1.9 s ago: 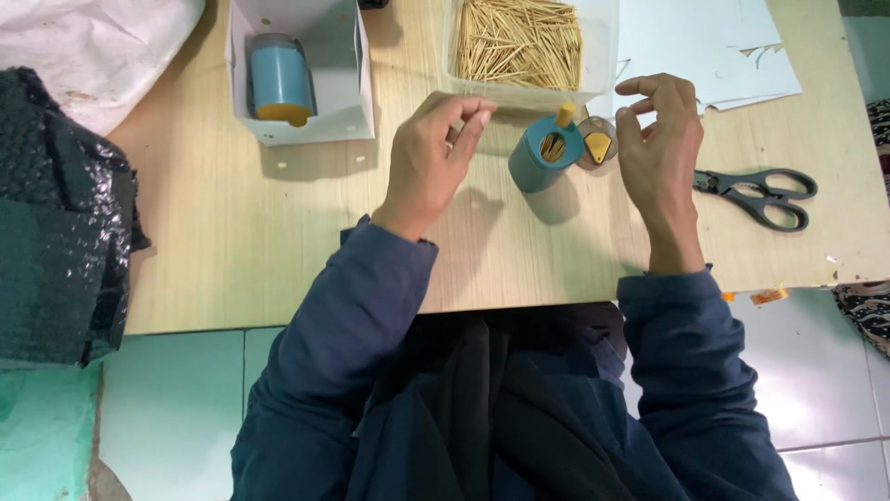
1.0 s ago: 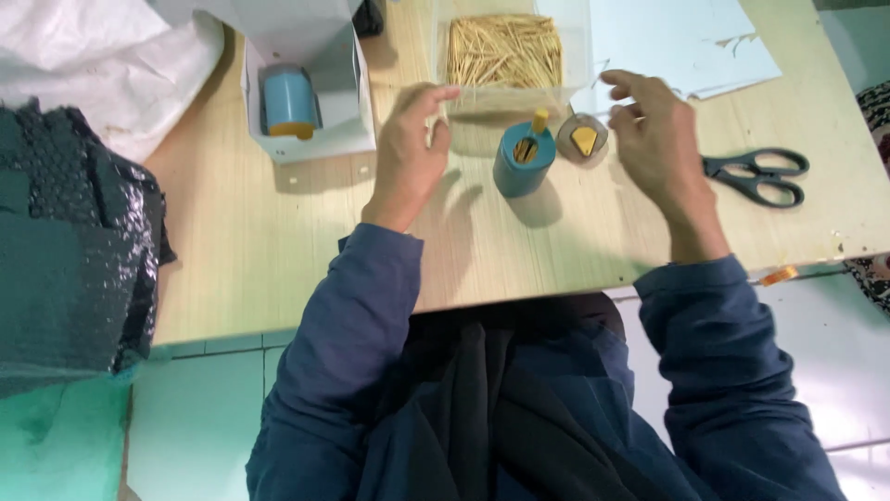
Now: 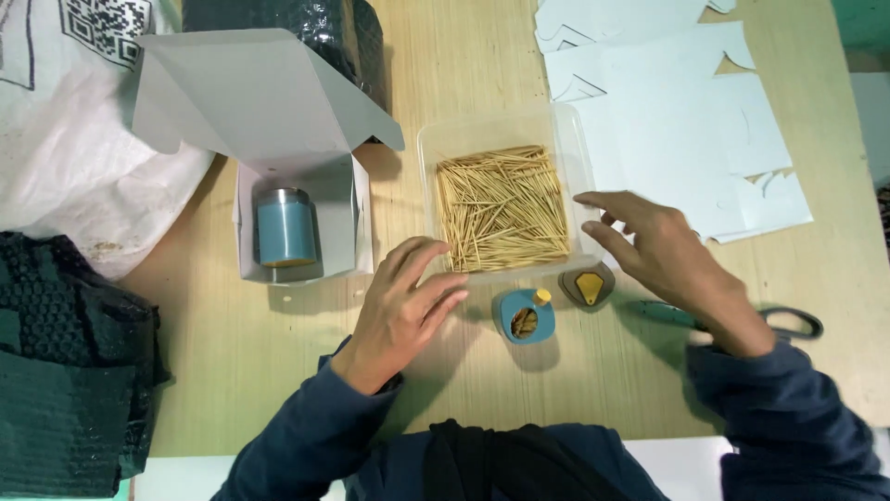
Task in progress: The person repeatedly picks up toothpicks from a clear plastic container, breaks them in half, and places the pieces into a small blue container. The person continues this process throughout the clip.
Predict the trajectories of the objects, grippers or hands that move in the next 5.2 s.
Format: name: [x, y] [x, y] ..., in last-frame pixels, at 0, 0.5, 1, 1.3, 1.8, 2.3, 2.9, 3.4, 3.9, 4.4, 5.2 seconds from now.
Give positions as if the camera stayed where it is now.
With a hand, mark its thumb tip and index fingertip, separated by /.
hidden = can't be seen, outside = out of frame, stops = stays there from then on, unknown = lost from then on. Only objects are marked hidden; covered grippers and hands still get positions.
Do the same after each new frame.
small bunch of wooden toothpicks: hidden hidden hidden hidden hidden [480, 162] [496, 188] [481, 179] [478, 174] [487, 170] [485, 166]
left hand: [465, 292]/[462, 279] [500, 246]/[461, 256] [500, 243]/[460, 256] [507, 246]/[464, 260] [476, 201]/[481, 184] [496, 173]/[501, 161] [496, 189]/[485, 208] [485, 185]/[483, 194] [481, 177]/[476, 194] [496, 179]/[495, 185] [494, 184]/[499, 188]
right hand: [587, 226]/[577, 201] [500, 251]/[484, 212] [592, 185]/[577, 182] [535, 176]/[514, 173] [541, 186]/[546, 182] [509, 200]/[505, 198] [511, 193]/[508, 188] [507, 171]/[504, 166] [511, 191]/[509, 188] [510, 217]/[508, 210] [532, 226]/[547, 228]

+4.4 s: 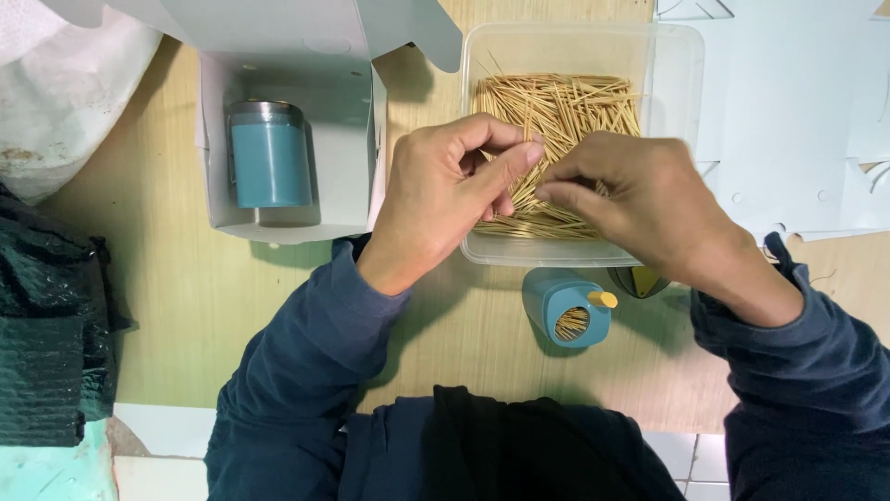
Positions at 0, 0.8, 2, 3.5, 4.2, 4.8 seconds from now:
small bunch of wooden toothpicks: [530, 143] [527, 136] [582, 242] [579, 328] [563, 330] [560, 329]
left hand: [539, 157]/[536, 161] [535, 160]/[538, 163] [592, 248]/[586, 252] [561, 330]/[570, 318] [550, 334]/[560, 322] [549, 336]/[556, 323]
right hand: [542, 195]/[541, 186] [560, 201]/[575, 205] [575, 308]/[618, 261] [610, 333]/[614, 323] [578, 331]/[577, 330] [575, 324]/[580, 326]

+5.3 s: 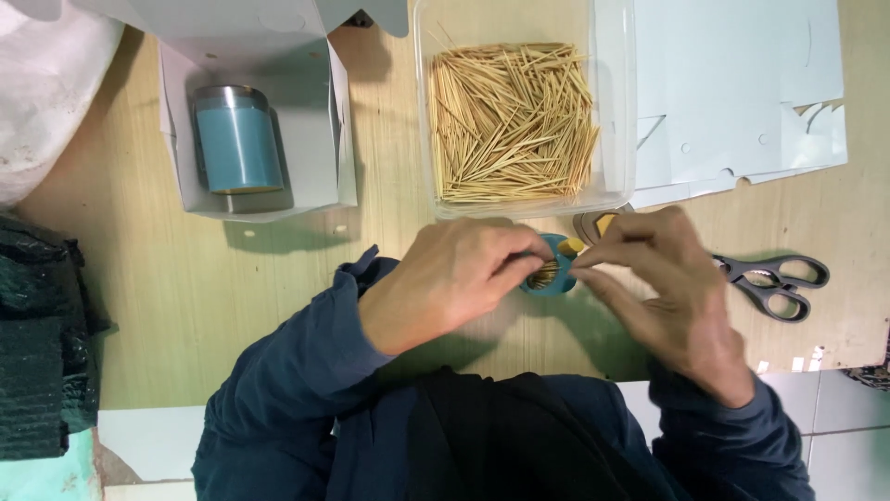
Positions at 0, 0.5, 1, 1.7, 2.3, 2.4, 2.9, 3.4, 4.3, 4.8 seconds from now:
small bunch of wooden toothpicks: hidden hidden hidden [547, 117] [516, 101] [515, 99] [537, 112] [544, 125] [511, 91] [514, 92]
left hand: [537, 259]/[544, 263] [536, 146]/[521, 163] [536, 138]/[542, 133] [547, 131]/[547, 99] [520, 101]/[519, 104] [526, 106]/[525, 97] [541, 125]/[550, 108] [544, 130]/[554, 122] [519, 91]/[517, 102] [516, 85]/[519, 96]
right hand: [578, 282]/[584, 257] [551, 139]/[558, 133] [546, 141]/[553, 128] [563, 122]/[561, 114] [586, 149]/[581, 164] [588, 141]/[574, 151] [585, 131]/[585, 131] [548, 134]/[552, 139] [526, 176]/[537, 169] [523, 176]/[542, 179]

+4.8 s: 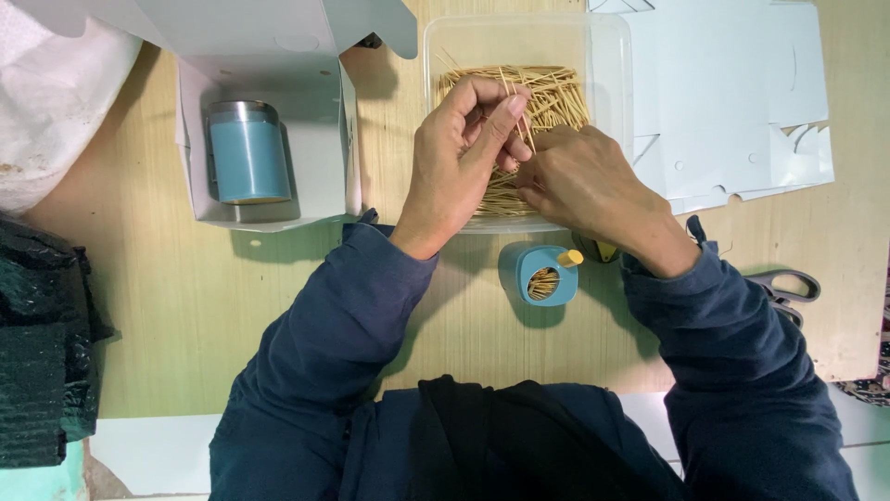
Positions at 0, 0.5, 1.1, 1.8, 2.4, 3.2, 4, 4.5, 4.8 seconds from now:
small bunch of wooden toothpicks: [517, 109] [521, 105] [524, 114] [517, 106] [526, 118] [537, 141] [592, 231] [558, 284] [547, 284]
left hand: [519, 102]/[522, 112] [524, 108]/[528, 113] [529, 113]/[531, 119] [524, 108]/[521, 119] [532, 120]/[538, 116] [543, 132]/[545, 148] [589, 245]/[588, 246] [550, 280]/[559, 272] [510, 266]/[493, 290]
right hand: [523, 189]/[542, 192] [571, 148]/[576, 149] [542, 143]/[545, 143] [550, 151]/[549, 154] [577, 118]/[579, 113] [542, 211]/[563, 150] [605, 225]/[609, 202] [577, 286]/[578, 272] [568, 288]/[571, 274]

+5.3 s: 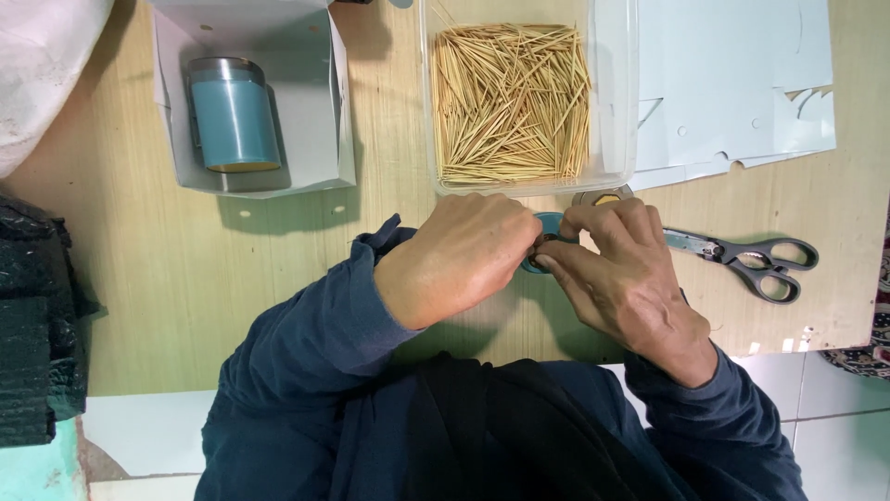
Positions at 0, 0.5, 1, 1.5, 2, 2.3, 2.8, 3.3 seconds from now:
small bunch of wooden toothpicks: hidden hidden hidden [542, 116] [525, 115] [544, 117] [545, 102] [531, 92]
left hand: [510, 235]/[495, 261] [521, 229]/[505, 246] [503, 126]/[500, 142] [509, 121]/[504, 136] [520, 102]/[520, 113] [530, 125]/[518, 129] [549, 122]/[531, 133] [536, 115]/[535, 105]
right hand: [544, 254]/[541, 251] [562, 259]/[570, 232] [547, 117]/[573, 109] [544, 113]/[555, 120] [539, 136]/[547, 135] [559, 100]/[566, 108] [552, 73]/[551, 89] [562, 68]/[552, 66]

